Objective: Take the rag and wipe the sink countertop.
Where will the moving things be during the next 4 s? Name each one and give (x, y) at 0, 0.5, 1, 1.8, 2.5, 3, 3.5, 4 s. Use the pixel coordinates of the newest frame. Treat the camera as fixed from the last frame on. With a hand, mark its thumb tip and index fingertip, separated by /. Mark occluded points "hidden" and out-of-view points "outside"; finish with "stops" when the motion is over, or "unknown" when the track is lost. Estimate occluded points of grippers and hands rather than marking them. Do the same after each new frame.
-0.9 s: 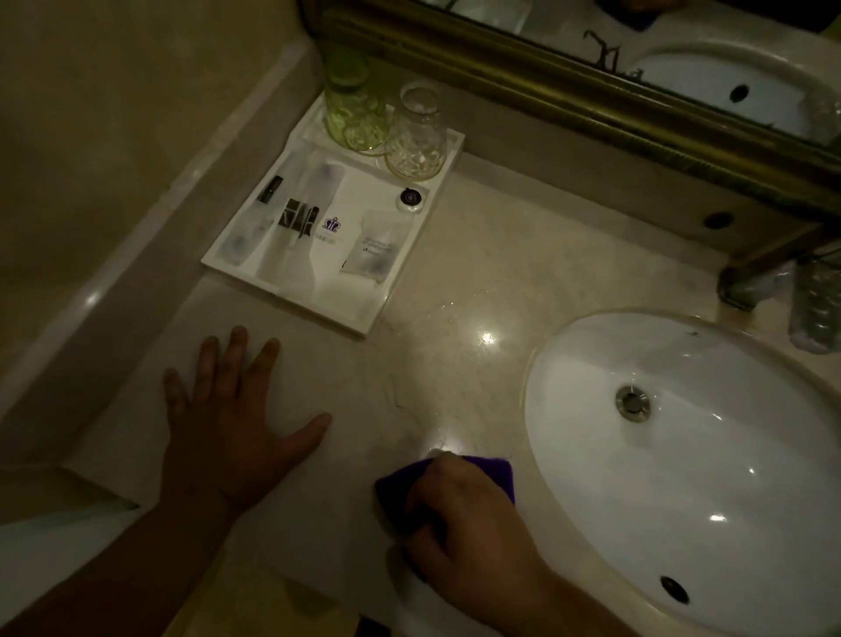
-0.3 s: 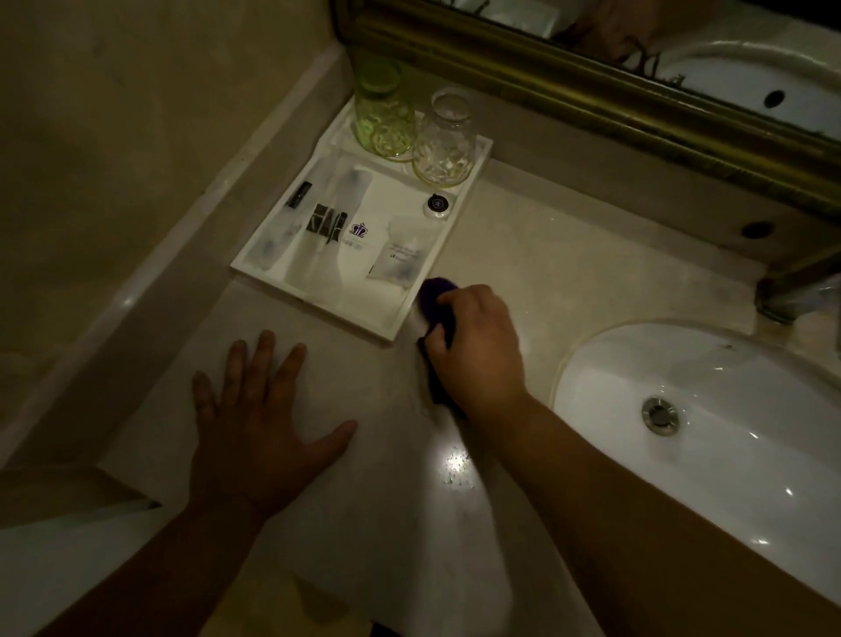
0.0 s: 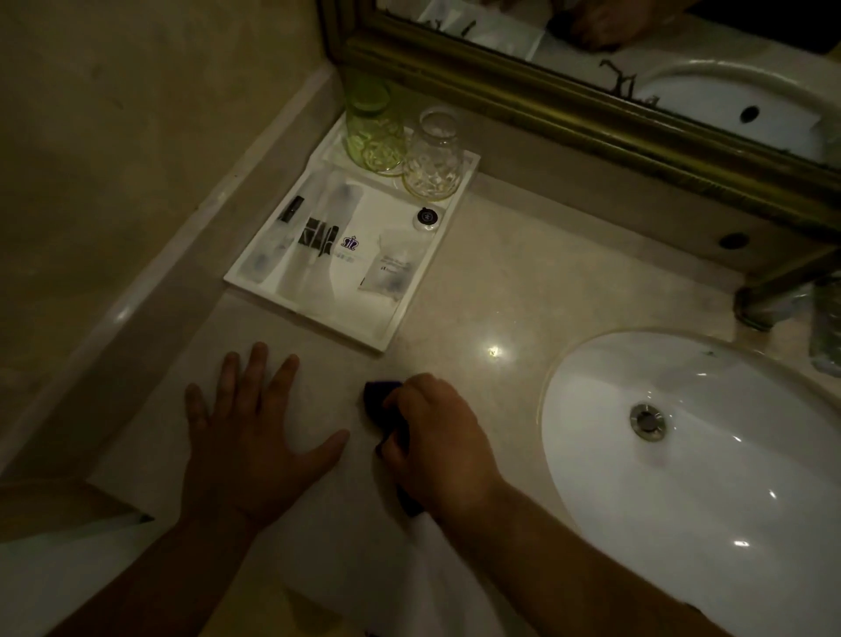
purple rag: (392, 427) (526, 334) (400, 396) (449, 411) (531, 365) (613, 382) outside outside
left hand: (340, 432)/(288, 359) (340, 432)/(289, 360) (340, 431)/(289, 359) (333, 417)/(289, 362) (552, 314)/(570, 283) (525, 328)/(548, 254) outside outside
right hand: (388, 433)/(386, 407) (540, 308)/(542, 283) (411, 415)/(403, 397) (501, 334)/(479, 371) (565, 392)/(517, 387) (718, 372)/(722, 318) outside unknown

